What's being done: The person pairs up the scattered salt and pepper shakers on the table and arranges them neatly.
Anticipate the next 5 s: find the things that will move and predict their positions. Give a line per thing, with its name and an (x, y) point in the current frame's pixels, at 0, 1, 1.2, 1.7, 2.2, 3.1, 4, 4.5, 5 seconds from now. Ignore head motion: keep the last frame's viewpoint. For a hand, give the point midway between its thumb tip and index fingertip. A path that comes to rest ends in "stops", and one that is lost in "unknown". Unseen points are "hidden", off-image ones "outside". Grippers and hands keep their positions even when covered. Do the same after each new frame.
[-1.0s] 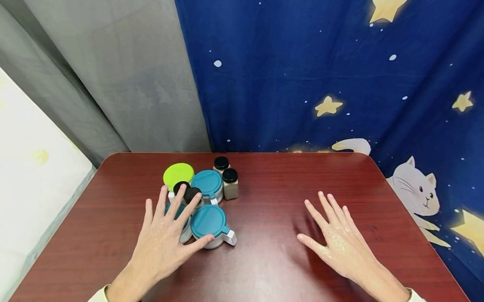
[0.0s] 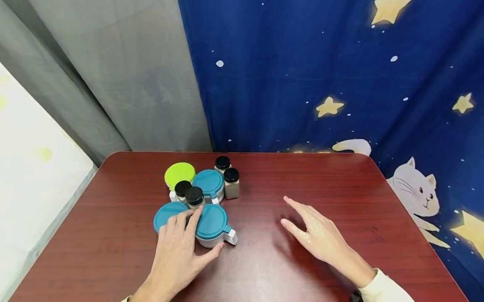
square glass shaker with black cap: (231, 183) (231, 183) (231, 183) (231, 183) (231, 183) (233, 187) (233, 189) (241, 197) (252, 208)
left hand: (208, 226) (214, 237) (217, 233) (219, 229) (219, 229) (210, 233) (213, 232) (215, 232) (216, 229)
right hand: (279, 210) (240, 189) (233, 185) (231, 186) (231, 186) (230, 186) (226, 190) (234, 198) (244, 209)

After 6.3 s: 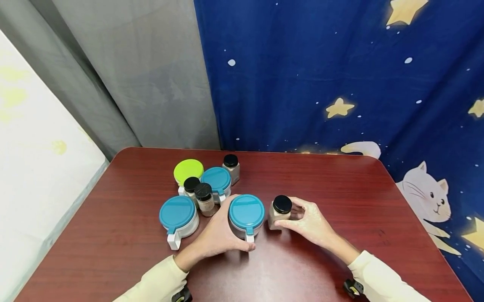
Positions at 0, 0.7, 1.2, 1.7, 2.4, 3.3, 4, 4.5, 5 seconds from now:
white seasoning pot with teal lid: (247, 215) (263, 208) (270, 203) (282, 201) (293, 198) (311, 196) (325, 192) (327, 193) (329, 190)
square glass shaker with black cap: (280, 212) (294, 207) (306, 204) (315, 201) (325, 196) (340, 197) (350, 196) (351, 194) (351, 191)
left hand: (245, 220) (261, 214) (269, 208) (279, 207) (291, 204) (310, 202) (322, 198) (324, 197) (326, 196)
right hand: (273, 212) (288, 207) (300, 204) (310, 201) (320, 197) (336, 196) (345, 194) stops

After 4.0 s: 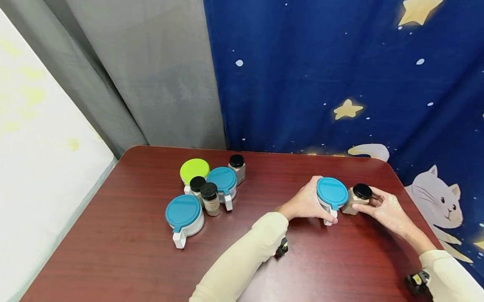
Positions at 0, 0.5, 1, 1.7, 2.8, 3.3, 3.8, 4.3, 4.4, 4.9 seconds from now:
left hand: (328, 200) (330, 200) (333, 199) (332, 191) (314, 187) (311, 190) (303, 193) (293, 202) (289, 202) (268, 208)
right hand: (352, 197) (355, 195) (353, 193) (359, 190) (376, 204) (367, 210) (359, 216) (349, 220) (345, 220) (325, 221)

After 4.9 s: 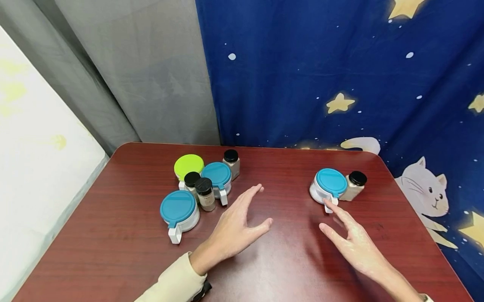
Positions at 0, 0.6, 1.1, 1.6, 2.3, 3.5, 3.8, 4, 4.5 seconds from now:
round glass shaker with perforated black cap: (206, 194) (206, 194) (206, 194) (206, 194) (206, 194) (206, 203) (205, 205) (205, 206) (209, 209)
left hand: (262, 202) (228, 212) (204, 216) (171, 204) (167, 210) (173, 215) (174, 218) (174, 219) (177, 223)
right hand: (319, 213) (288, 209) (262, 207) (228, 199) (201, 192) (197, 203) (195, 204) (195, 206) (200, 210)

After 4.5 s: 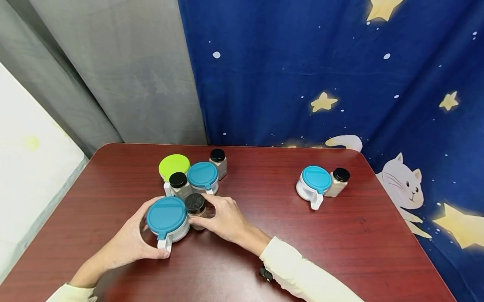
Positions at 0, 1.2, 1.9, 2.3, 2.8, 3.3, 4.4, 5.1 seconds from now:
white seasoning pot with teal lid: (168, 219) (179, 223) (191, 225) (197, 227) (211, 231) (223, 227) (253, 218) (270, 225)
round glass shaker with perforated black cap: (196, 210) (209, 215) (219, 216) (226, 218) (240, 223) (252, 221) (281, 213) (300, 223)
left hand: (162, 225) (175, 227) (186, 231) (193, 233) (207, 237) (218, 233) (248, 224) (266, 231)
right hand: (186, 211) (198, 217) (208, 220) (215, 221) (229, 225) (241, 222) (272, 214) (290, 223)

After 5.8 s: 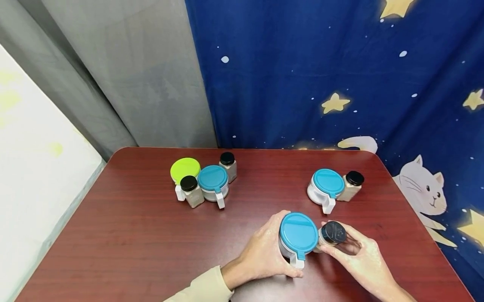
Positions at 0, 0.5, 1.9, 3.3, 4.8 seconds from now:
white seasoning pot with teal lid: (298, 236) (310, 233) (342, 234) (349, 234) (345, 235)
round glass shaker with perforated black cap: (330, 237) (340, 239) (373, 235) (376, 227) (377, 227)
left hand: (294, 243) (305, 240) (335, 239) (341, 240) (296, 221)
right hand: (320, 235) (333, 237) (365, 232) (369, 228) (374, 212)

